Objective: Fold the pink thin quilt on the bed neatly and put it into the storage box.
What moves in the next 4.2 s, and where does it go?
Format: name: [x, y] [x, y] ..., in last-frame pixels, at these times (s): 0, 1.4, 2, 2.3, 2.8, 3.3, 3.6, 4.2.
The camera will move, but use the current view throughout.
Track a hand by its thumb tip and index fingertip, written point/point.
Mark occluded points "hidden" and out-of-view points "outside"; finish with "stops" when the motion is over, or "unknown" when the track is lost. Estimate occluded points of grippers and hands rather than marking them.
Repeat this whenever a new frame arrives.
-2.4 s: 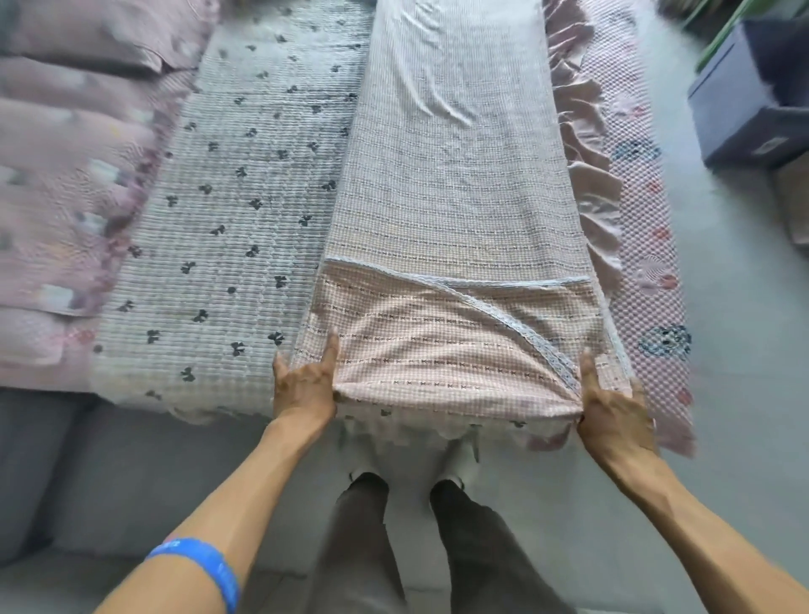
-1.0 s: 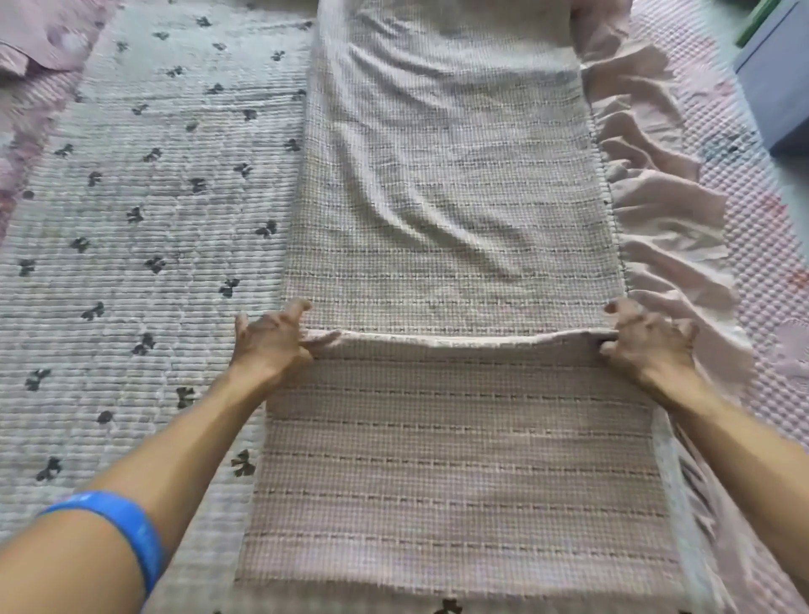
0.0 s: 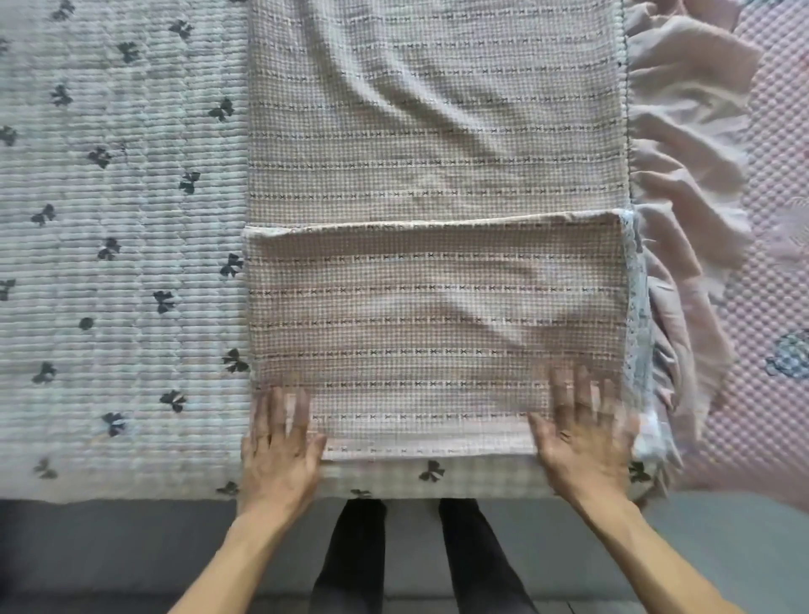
pink striped thin quilt: [440, 241] [407, 373] [377, 131] [388, 154] [395, 200] [401, 228] [403, 231] [376, 169]
left hand: [321, 427]/[297, 387] outside [127, 377]/[143, 246] [220, 231]/[243, 181] [335, 265]/[334, 219] [322, 380]/[316, 333] [287, 435]/[301, 367] [198, 513]/[227, 410]
right hand: [529, 415]/[553, 371] outside [684, 335]/[649, 225] [566, 201]/[552, 142] [446, 246]/[442, 208] [479, 387]/[476, 334] [545, 388]/[534, 342] [631, 523]/[615, 422]

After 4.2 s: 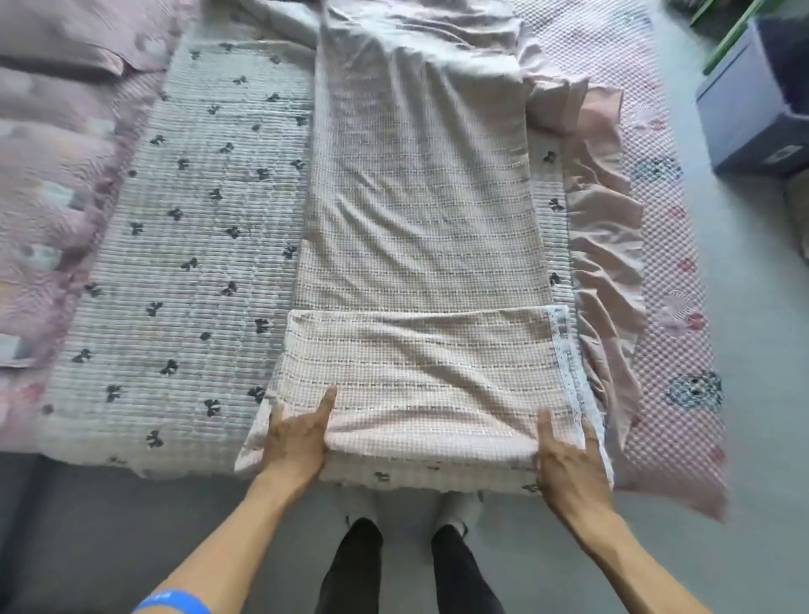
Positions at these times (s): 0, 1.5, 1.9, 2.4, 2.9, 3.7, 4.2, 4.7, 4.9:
pink striped thin quilt: [426, 253] [395, 276] [396, 285] [397, 294] [395, 269] [383, 427] [383, 313] [388, 304] [390, 302]
left hand: [305, 434]/[327, 375] [306, 301]/[310, 286] [342, 348]/[339, 322] [309, 449]/[319, 390] [287, 427]/[317, 373] outside/[252, 529] [275, 347]/[283, 323] [331, 348]/[326, 309] [327, 410]/[322, 360]
right hand: [558, 456]/[548, 396] [493, 290]/[485, 279] [446, 345]/[442, 317] [477, 439]/[468, 393] [522, 419]/[499, 380] [560, 606]/[535, 510] [499, 325]/[487, 293] [454, 347]/[450, 309] [454, 410]/[455, 371]

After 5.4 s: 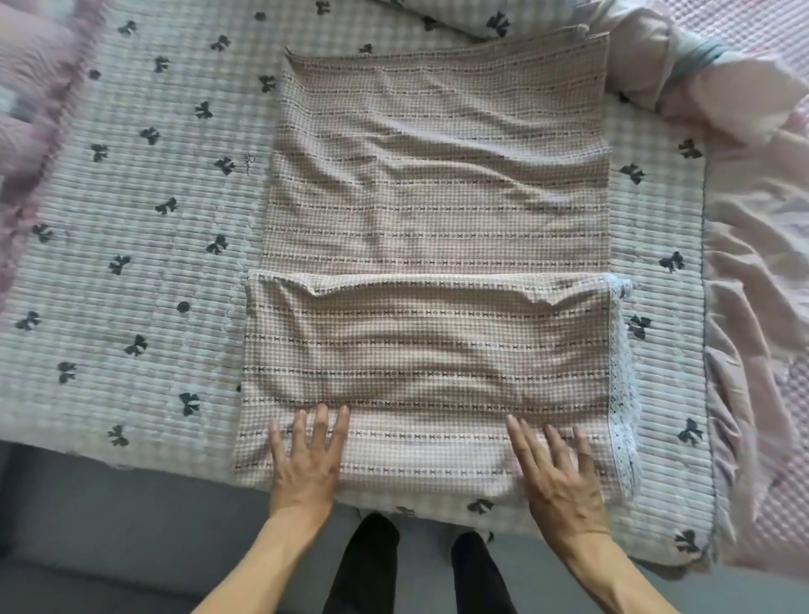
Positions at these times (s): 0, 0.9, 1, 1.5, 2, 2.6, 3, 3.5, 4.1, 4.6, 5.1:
pink striped thin quilt: [436, 279] [443, 529] [445, 493] [437, 329] [439, 316] [441, 313] [454, 320] [445, 317] [447, 319] hidden hidden
left hand: [288, 505]/[337, 413] outside outside/[260, 598] [294, 235]/[307, 220] [339, 220]/[347, 194] [387, 253]/[398, 199] [350, 231]/[339, 213] [393, 286]/[381, 247] [306, 327]/[276, 307] unknown
right hand: [562, 479]/[521, 422] outside outside/[621, 568] [582, 227]/[575, 198] [480, 243]/[474, 215] [464, 245]/[459, 203] [508, 229]/[522, 215] [435, 278]/[441, 240] [436, 372]/[428, 326] unknown

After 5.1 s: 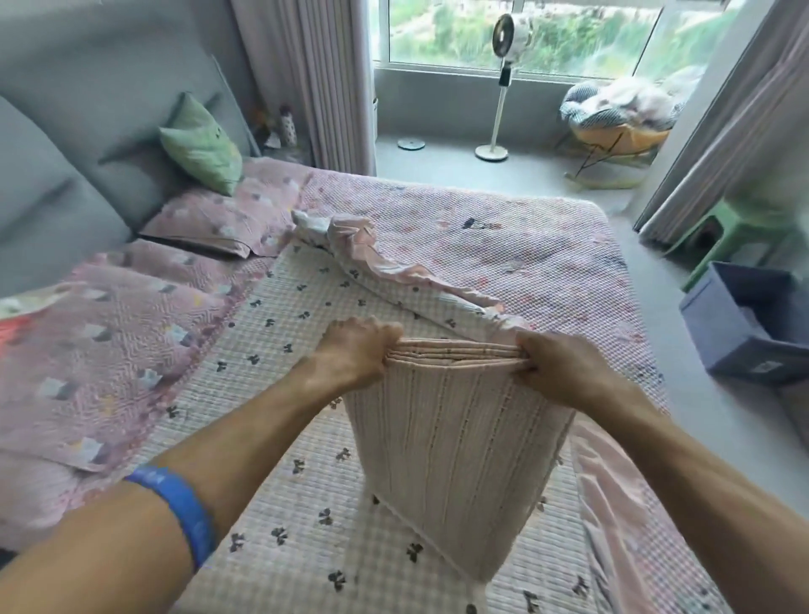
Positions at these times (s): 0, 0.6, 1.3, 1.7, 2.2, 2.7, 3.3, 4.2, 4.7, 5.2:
pink striped thin quilt: [455, 443] [479, 389] [467, 515] [459, 510] [451, 504] [453, 508] [461, 510] outside outside outside
left hand: [382, 347]/[390, 342] [386, 471]/[405, 455] [402, 495]/[406, 482] [407, 443]/[406, 431] [442, 473]/[428, 442] [443, 471]/[427, 441] [423, 502]/[403, 462] outside outside outside
right hand: [519, 361]/[526, 352] [569, 487]/[552, 471] [521, 528]/[525, 514] [514, 458]/[505, 452] [461, 476]/[473, 450] [465, 475]/[477, 450] [524, 506]/[521, 484] outside outside outside

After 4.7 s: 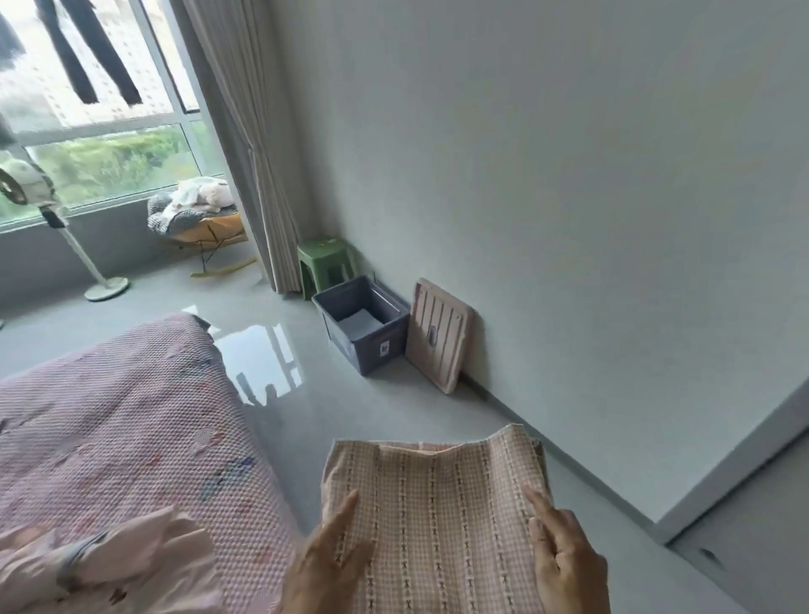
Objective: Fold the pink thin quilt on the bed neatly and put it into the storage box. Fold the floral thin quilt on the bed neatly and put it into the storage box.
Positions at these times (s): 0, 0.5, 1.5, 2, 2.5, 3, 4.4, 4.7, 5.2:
pink striped thin quilt: [436, 532] [426, 411] [342, 278] [336, 285] [355, 313] [365, 343] [365, 353] stops
left hand: [376, 544]/[355, 484] [384, 386]/[371, 357] [309, 240]/[305, 232] [316, 241]/[320, 237] [342, 275]/[348, 273] [344, 310]/[351, 308] [346, 267]/[360, 254] [349, 230]/[358, 214] [288, 198]/[286, 182]
right hand: [529, 534]/[530, 479] [478, 367]/[467, 332] [364, 239]/[361, 236] [357, 253]/[357, 248] [368, 293]/[369, 289] [369, 334]/[375, 335] [365, 267]/[378, 263] [352, 222]/[369, 218] [289, 183]/[301, 175]

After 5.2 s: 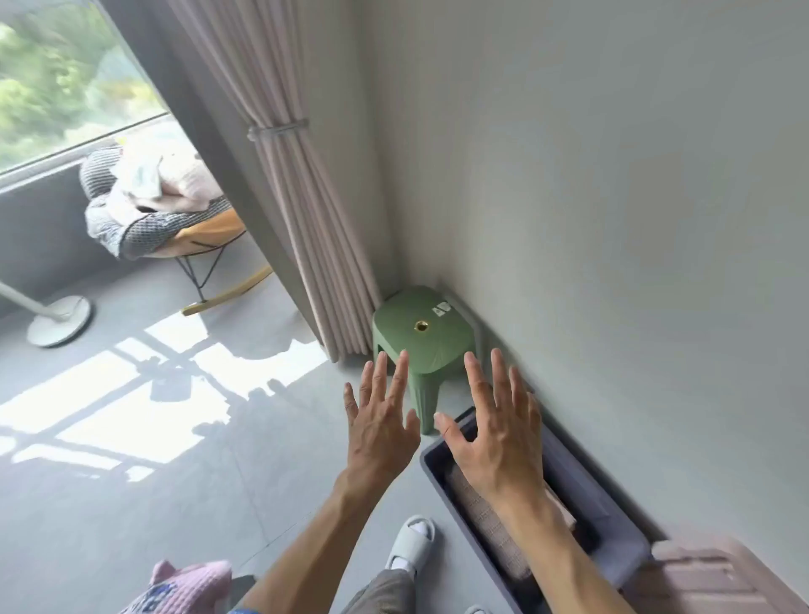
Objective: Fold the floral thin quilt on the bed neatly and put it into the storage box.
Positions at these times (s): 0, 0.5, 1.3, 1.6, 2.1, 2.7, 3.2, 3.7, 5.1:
left hand: [410, 410]/[399, 351] outside outside outside unknown
right hand: [439, 414]/[471, 354] outside outside outside outside unknown

